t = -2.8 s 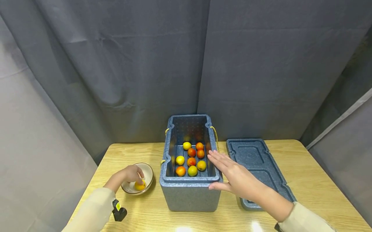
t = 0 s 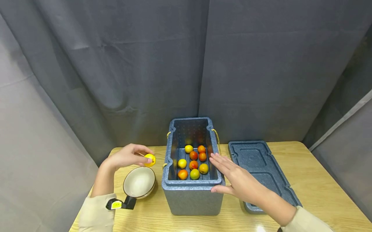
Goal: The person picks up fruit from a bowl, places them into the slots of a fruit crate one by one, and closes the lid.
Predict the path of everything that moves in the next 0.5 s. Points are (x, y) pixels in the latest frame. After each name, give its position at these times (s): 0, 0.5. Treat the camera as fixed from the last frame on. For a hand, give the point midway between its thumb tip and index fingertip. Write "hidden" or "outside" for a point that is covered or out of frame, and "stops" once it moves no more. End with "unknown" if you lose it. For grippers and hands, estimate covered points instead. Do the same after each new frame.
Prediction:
yellow fruit: (149, 160) (163, 145)
left hand: (159, 157) (172, 141)

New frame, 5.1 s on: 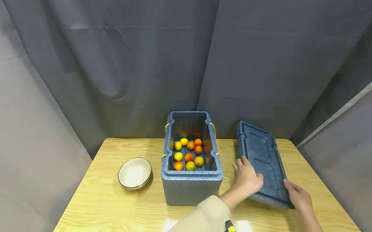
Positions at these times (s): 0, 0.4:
blue-gray foam crate lid: (263, 163) (268, 149)
left hand: (253, 162) (253, 148)

